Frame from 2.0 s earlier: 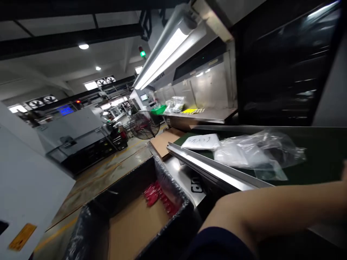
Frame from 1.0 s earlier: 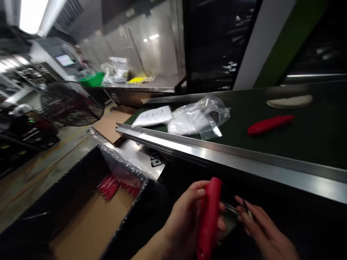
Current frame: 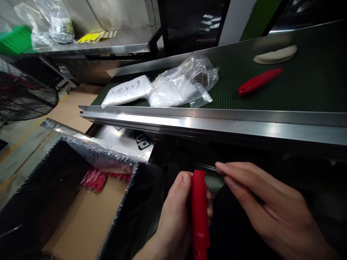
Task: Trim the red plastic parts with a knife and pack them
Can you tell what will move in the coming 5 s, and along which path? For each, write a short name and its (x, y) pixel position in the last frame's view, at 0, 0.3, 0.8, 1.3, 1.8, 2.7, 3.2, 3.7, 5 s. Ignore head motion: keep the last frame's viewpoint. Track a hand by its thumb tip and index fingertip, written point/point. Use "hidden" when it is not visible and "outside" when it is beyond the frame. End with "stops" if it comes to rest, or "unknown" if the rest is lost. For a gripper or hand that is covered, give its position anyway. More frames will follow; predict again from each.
red plastic housing: (200, 214) (200, 213) (202, 216) (203, 218) (206, 220) (205, 215) (202, 198) (206, 195) (218, 218)
craft knife with cream handle: hidden hidden hidden hidden (266, 185) (263, 211) (255, 223) (272, 208) (279, 190)
left hand: (188, 173)/(201, 186) (187, 175)/(201, 186) (200, 184)/(203, 185) (198, 184)/(208, 189) (199, 184)/(209, 193) (193, 168)/(207, 185) (191, 157)/(209, 179) (211, 161)/(208, 168) (225, 198)/(241, 203)
right hand: (234, 186)/(219, 169) (230, 186)/(212, 172) (231, 187)/(216, 174) (234, 190)/(216, 179) (238, 192)/(221, 179) (248, 219)/(221, 206) (242, 232)/(218, 221) (267, 219)/(252, 208) (262, 203)/(241, 188)

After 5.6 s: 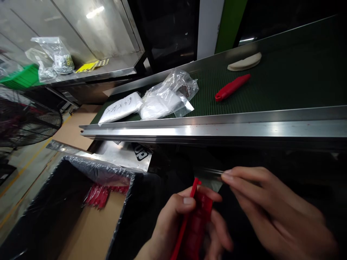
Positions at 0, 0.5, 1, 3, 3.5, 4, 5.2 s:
red plastic housing: (193, 224) (191, 232) (206, 244) (161, 181) (160, 181) (159, 181) (221, 190)
craft knife with cream handle: (252, 181) (246, 178) hidden hidden (296, 103) stops
small clear plastic bag: (183, 108) (183, 108) (183, 108) (183, 108) (181, 110) (190, 154) (204, 179)
left hand: (193, 199)/(223, 199) (193, 198)/(218, 209) (201, 219)/(236, 255) (157, 165)/(165, 165) unknown
right hand: (242, 191)/(223, 180) (243, 201)/(216, 191) (257, 176)/(244, 164) (245, 94)/(239, 91) (181, 117)/(185, 117) (181, 147)/(190, 154) (253, 213)/(251, 199)

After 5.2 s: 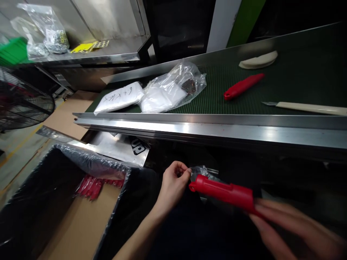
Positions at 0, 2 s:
red plastic housing: (222, 193) (209, 189)
small clear plastic bag: (203, 179) (207, 186)
left hand: (189, 168)/(187, 173) (200, 172)/(200, 177)
right hand: (255, 220)/(254, 206) (249, 229)/(222, 212)

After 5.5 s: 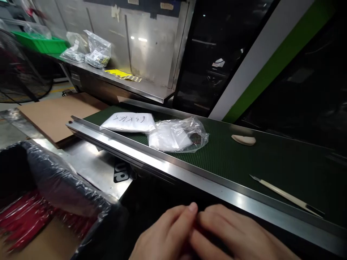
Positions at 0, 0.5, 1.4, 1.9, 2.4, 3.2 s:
red plastic housing: hidden hidden (170, 228) (191, 255) (219, 257) (207, 240)
small clear plastic bag: hidden (180, 144) (188, 230) (196, 251) (196, 243) (194, 240)

